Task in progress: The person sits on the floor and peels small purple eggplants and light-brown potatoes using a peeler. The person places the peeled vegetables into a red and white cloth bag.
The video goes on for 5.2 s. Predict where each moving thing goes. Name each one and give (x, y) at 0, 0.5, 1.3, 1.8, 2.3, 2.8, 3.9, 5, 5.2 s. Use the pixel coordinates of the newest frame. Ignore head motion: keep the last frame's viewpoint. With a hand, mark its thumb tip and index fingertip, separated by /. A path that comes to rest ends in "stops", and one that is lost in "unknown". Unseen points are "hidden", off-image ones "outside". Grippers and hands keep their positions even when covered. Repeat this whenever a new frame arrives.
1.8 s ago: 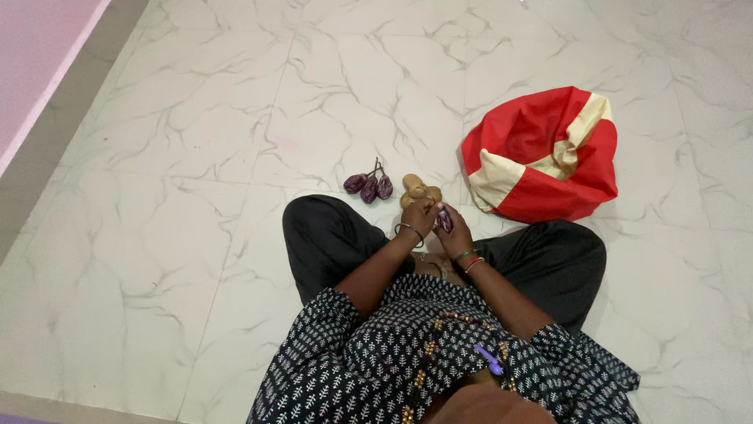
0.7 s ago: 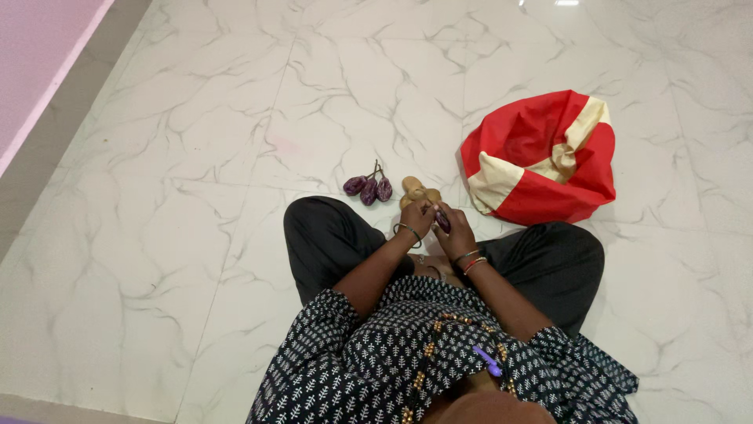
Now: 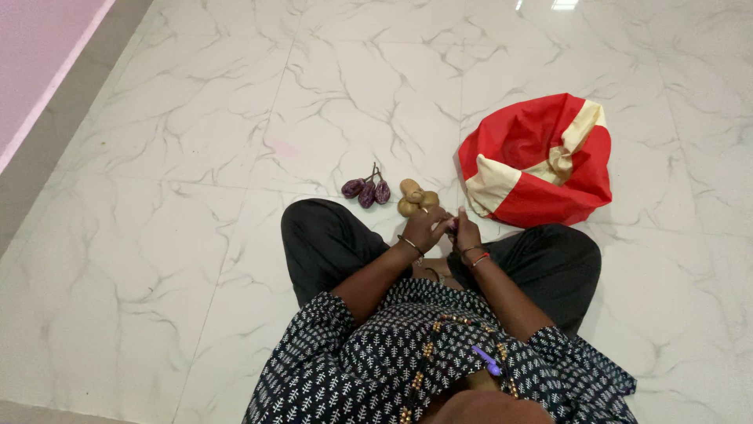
small purple striped eggplant: (452, 225) (434, 230) (442, 220) (432, 219) (441, 228) (431, 225) (426, 226) (432, 232) (430, 231)
left hand: (450, 223)/(448, 218) (435, 212)/(426, 212) (432, 209)/(427, 215) (428, 208)/(427, 210) (434, 217)/(434, 216) (426, 208)/(425, 216) (424, 207)/(421, 214) (431, 223)/(431, 206) (427, 216)/(429, 204)
right hand: (461, 206)/(450, 227) (440, 224)/(439, 215) (436, 229)/(443, 208) (431, 232)/(434, 208) (427, 234)/(436, 215) (427, 232)/(431, 206) (429, 236)/(424, 214) (437, 222)/(436, 209) (438, 224)/(431, 210)

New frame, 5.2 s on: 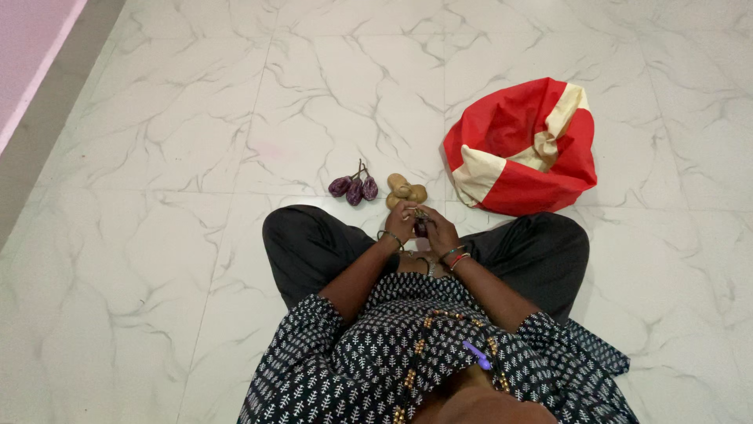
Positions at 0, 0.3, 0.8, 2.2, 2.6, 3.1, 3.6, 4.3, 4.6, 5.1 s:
small purple striped eggplant: (420, 227) (419, 219) (416, 218) (418, 220) (417, 218) (416, 213) (423, 219) stops
left hand: (417, 212)/(418, 200) (427, 226)/(424, 205) (426, 225)/(416, 204) (428, 229)/(418, 204) (427, 223)/(413, 199) (426, 221)/(415, 198) (428, 226)/(421, 199) stops

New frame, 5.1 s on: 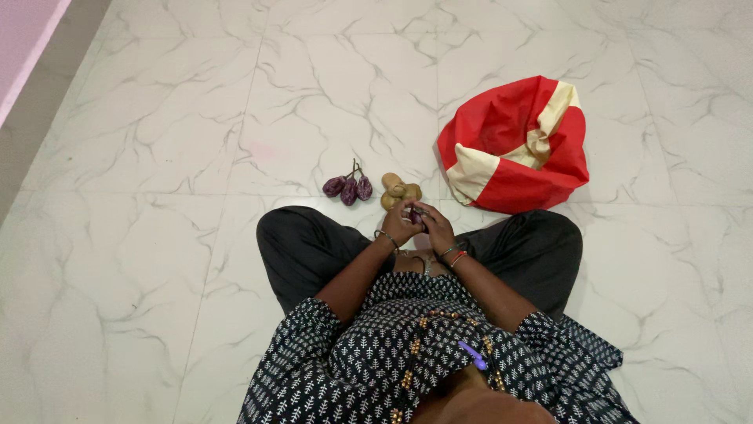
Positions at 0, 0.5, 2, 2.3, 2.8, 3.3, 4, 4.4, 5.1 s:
left hand: (424, 226)/(415, 200) (424, 225)/(416, 196) (410, 208)/(407, 210) (407, 203)/(410, 207) stops

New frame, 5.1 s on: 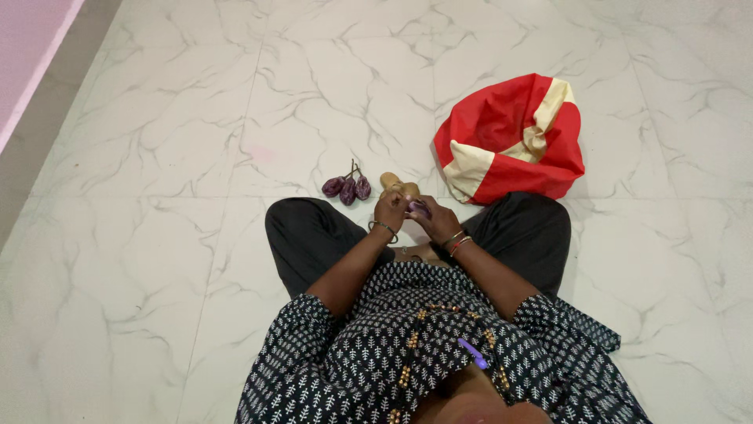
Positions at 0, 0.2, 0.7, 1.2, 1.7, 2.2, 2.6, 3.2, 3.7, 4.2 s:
small purple striped eggplant: (420, 210) (424, 209) (417, 208) (423, 217) (420, 221) (430, 217) (431, 217) (426, 215) (378, 170) (350, 177)
small dark peeler: (415, 204) (418, 206) (426, 211) hidden hidden hidden hidden hidden (422, 229) (419, 215)
left hand: (409, 197)/(407, 206) (416, 199)/(417, 198) (418, 209)/(411, 196) (431, 226)/(426, 204) (426, 228)/(424, 206) (428, 234)/(420, 214) (426, 230)/(424, 214) (425, 228)/(419, 202) (382, 174)/(373, 166) (349, 184)/(352, 171)
right hand: (412, 215)/(419, 200) (432, 197)/(423, 202) (429, 200)/(421, 200) (432, 198)/(423, 194) (424, 203)/(430, 192) (422, 208)/(431, 197) (424, 209)/(430, 199) (435, 202)/(424, 200) (421, 211)/(413, 217) (412, 221)/(412, 221)

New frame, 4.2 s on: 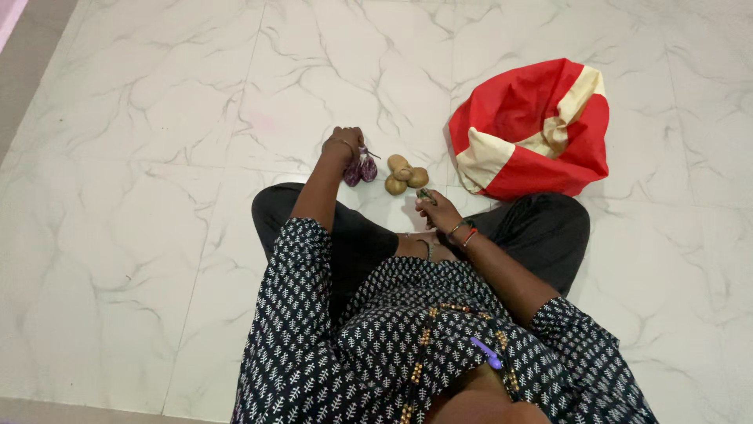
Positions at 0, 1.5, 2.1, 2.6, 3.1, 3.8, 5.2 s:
small dark peeler: (426, 196) (430, 198) (429, 199) (427, 200) (467, 172) hidden hidden
left hand: (354, 157)/(359, 143) (355, 154)/(359, 142) (354, 160)/(362, 141) (356, 159)/(364, 137) (352, 141)/(352, 117) (359, 132)/(361, 119) (368, 135)/(370, 123)
right hand: (418, 202)/(419, 201) (422, 203)/(420, 197) (422, 205)/(418, 198) (423, 208)/(417, 195) (462, 173)/(455, 159) (528, 164)/(531, 162) (554, 158)/(565, 148)

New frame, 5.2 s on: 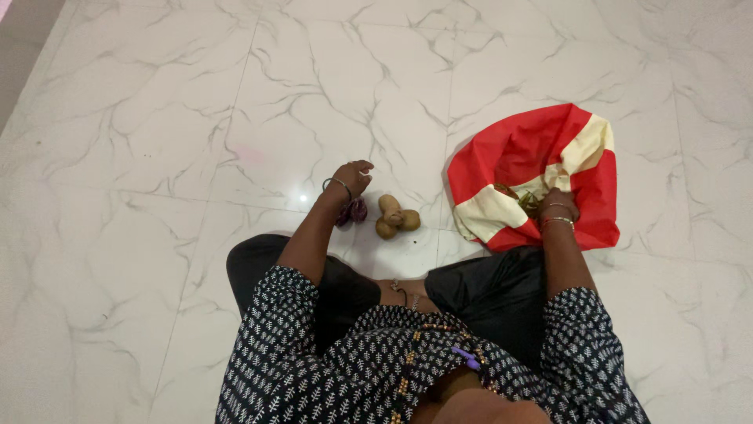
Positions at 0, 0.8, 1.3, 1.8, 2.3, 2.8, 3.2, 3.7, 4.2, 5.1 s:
small dark peeler: hidden hidden (500, 186) (435, 235) (431, 241) (434, 235) (423, 229) (435, 226) (440, 226) (431, 224)
light-brown potato: hidden hidden (478, 192) (418, 228) (417, 235) (422, 238) (413, 228) (424, 230) (428, 233) (419, 225)
left hand: (369, 177)/(371, 166) (369, 172)/(373, 168) (419, 203)/(418, 176) (427, 241)/(419, 217) (424, 244)/(414, 223) (427, 249)/(420, 226) (421, 237)/(413, 218) (430, 241)/(424, 220) (430, 246)/(429, 222) (419, 228)/(415, 219)
right hand: (542, 205)/(552, 196) (525, 201)/(542, 196) (482, 184)/(481, 183) (438, 218)/(423, 222) (433, 234)/(427, 220) (434, 235)/(428, 220) (425, 236)/(421, 222) (434, 229)/(432, 216) (439, 228)/(431, 219) (432, 228)/(427, 215)

